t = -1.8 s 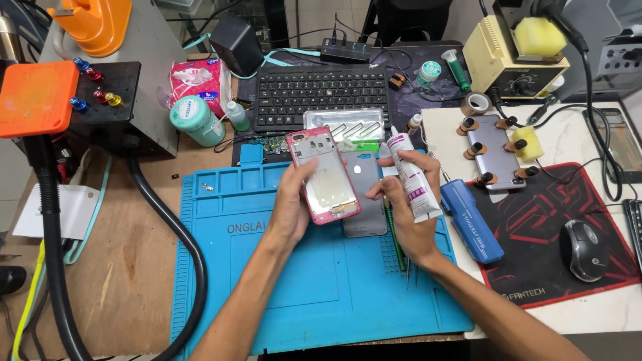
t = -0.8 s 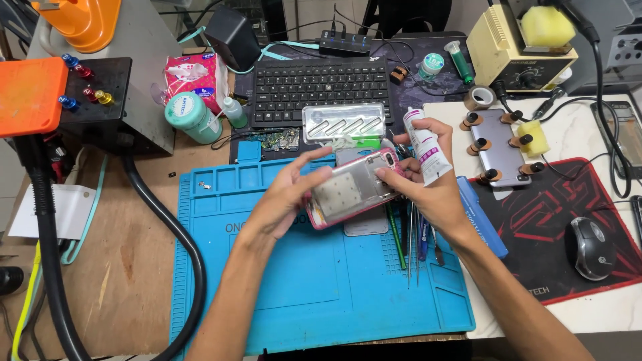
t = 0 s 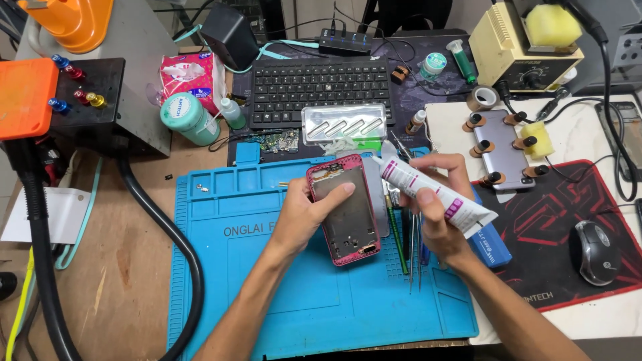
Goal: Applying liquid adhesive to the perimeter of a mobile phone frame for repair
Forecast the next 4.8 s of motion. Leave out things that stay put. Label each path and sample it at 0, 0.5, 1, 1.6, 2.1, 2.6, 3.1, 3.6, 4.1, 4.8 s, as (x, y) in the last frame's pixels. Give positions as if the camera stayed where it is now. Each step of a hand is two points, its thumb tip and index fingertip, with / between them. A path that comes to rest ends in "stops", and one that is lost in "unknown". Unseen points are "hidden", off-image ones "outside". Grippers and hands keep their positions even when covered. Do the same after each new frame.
white and purple glue tube: (435, 196) (427, 206) (423, 206) (417, 209) (415, 211) (419, 208) (430, 204) (426, 206) stops
right hand: (425, 188)/(417, 161) (413, 197)/(409, 177) (409, 197)/(404, 178) (405, 199)/(400, 183) (400, 197)/(397, 186) (406, 195)/(400, 181) (416, 195)/(409, 176) (410, 197)/(405, 179) (409, 198)/(405, 183) (408, 199)/(404, 186)

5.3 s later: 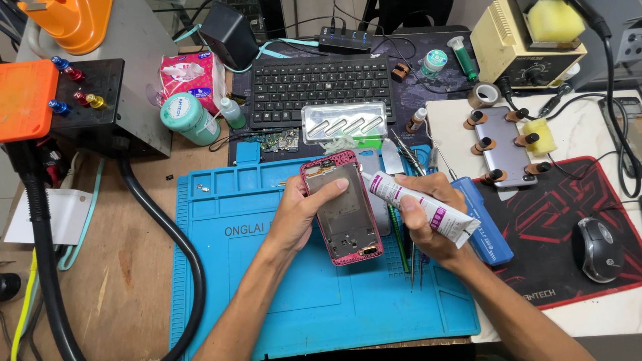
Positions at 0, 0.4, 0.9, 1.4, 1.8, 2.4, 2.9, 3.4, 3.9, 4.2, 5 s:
pink phone frame: (341, 208) (341, 206) (342, 207) (340, 205) (338, 202) (337, 202) (336, 199) (338, 200) (336, 198) (334, 198) (330, 194)
left hand: (350, 180)/(350, 175) (349, 178)/(349, 174) (350, 179)/(350, 174) (349, 177)/(347, 172) (344, 175)/(344, 168) (343, 175)/(343, 169) (340, 175)/(340, 168) (342, 175)/(342, 168) (338, 175)/(339, 167) (336, 173)/(337, 166) (329, 171)/(329, 163)

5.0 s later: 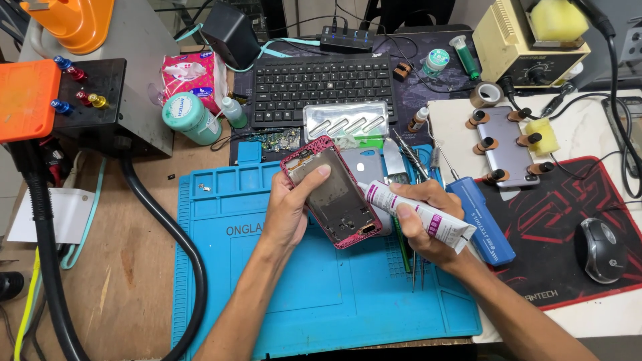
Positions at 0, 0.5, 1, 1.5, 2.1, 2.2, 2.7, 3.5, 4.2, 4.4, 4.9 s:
pink phone frame: (331, 193) (328, 191) (326, 188) (322, 186) (320, 183) (319, 182) (314, 180) (309, 177) stops
left hand: (330, 170)/(330, 162) (325, 168)/(326, 159) (322, 165)/(323, 157) (317, 164)/(317, 154) (312, 163)/(312, 154) (312, 163)/(311, 154) (306, 159)/(304, 150) (298, 155)/(296, 147) (294, 147)/(291, 136) (294, 149)/(289, 137) (297, 152)/(295, 145)

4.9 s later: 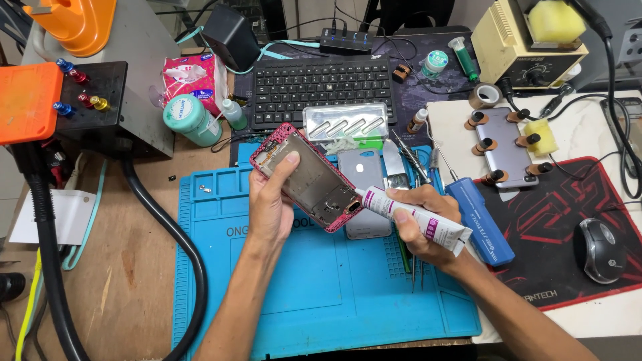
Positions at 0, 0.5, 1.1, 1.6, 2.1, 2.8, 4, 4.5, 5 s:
pink phone frame: (307, 178) (310, 178) (303, 176) (301, 174) (299, 173) (297, 172) (297, 172) (316, 182) (348, 201)
white and purple glue tube: (416, 219) (416, 217) (417, 220) (417, 220) (416, 220) (417, 221) (418, 220) (429, 215) (420, 209)
left hand: (297, 154)/(295, 146) (299, 157)/(297, 149) (291, 152)/(288, 145) (287, 153)/(285, 144) (287, 152)/(283, 142) (285, 148)/(280, 136) (281, 148)/(276, 138) (304, 159)/(301, 150) (350, 180)/(352, 178)
right hand: (396, 207)/(392, 199) (397, 205)/(392, 197) (397, 206)/(393, 199) (395, 207)/(390, 200) (397, 206)/(392, 200) (398, 207)/(392, 199) (400, 207)/(394, 199) (411, 206)/(406, 193) (401, 203)/(406, 184)

